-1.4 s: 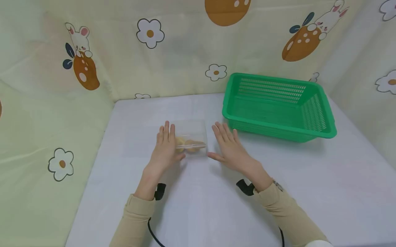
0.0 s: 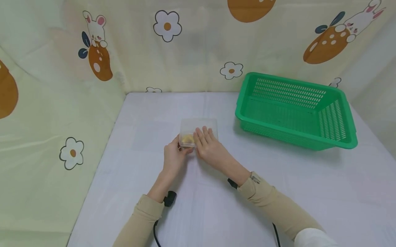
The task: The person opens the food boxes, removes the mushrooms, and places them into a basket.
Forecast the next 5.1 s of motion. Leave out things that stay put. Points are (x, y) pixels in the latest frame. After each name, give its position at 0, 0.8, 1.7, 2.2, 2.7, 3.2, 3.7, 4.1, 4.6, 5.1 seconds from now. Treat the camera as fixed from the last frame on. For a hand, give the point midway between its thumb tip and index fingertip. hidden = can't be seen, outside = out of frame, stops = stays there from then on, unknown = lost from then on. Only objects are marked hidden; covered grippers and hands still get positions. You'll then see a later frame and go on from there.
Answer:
left hand: (196, 141) (193, 136) (191, 133) (190, 133) (191, 133) (197, 136) (201, 141) (202, 144) (203, 149) (202, 148)
right hand: (203, 139) (201, 127) (210, 100) (209, 106) (207, 102) (203, 110) (204, 127) (207, 134) (207, 144) (209, 143)

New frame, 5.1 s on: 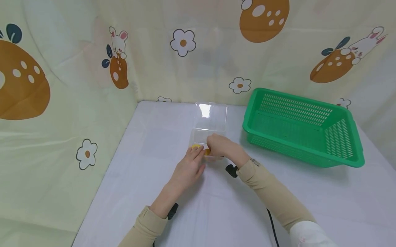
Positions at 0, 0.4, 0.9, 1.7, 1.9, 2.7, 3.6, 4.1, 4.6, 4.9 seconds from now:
orange-brown toy mushroom: (208, 152) (208, 151) (206, 140) (238, 114) (259, 104) (291, 101) (289, 123) (297, 131) stops
right hand: (216, 152) (215, 148) (216, 139) (245, 114) (264, 104) (297, 102) (294, 123) (297, 120) (297, 114) (295, 112)

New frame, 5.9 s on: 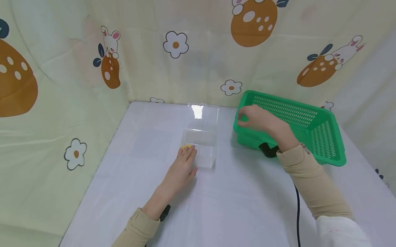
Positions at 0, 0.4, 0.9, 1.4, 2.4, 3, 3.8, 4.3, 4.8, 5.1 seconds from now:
yellow toy mushroom: (187, 146) (187, 146) (187, 146) (189, 148) (190, 148) (191, 145) (195, 142) (210, 126) (244, 106) (259, 107)
right hand: (244, 123) (218, 140) (203, 147) (193, 150) (193, 150) (197, 148) (201, 141) (216, 126) (249, 108) (264, 108)

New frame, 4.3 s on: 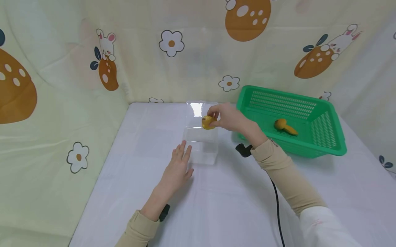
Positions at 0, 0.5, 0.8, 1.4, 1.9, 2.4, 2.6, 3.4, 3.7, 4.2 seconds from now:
yellow toy mushroom: (209, 123) (242, 101) (257, 101) (266, 108) (271, 114) (258, 127) hidden hidden hidden hidden
right hand: (215, 123) (247, 103) (262, 102) (271, 107) (275, 114) (277, 114) (276, 115) (267, 107) (260, 106) (249, 118)

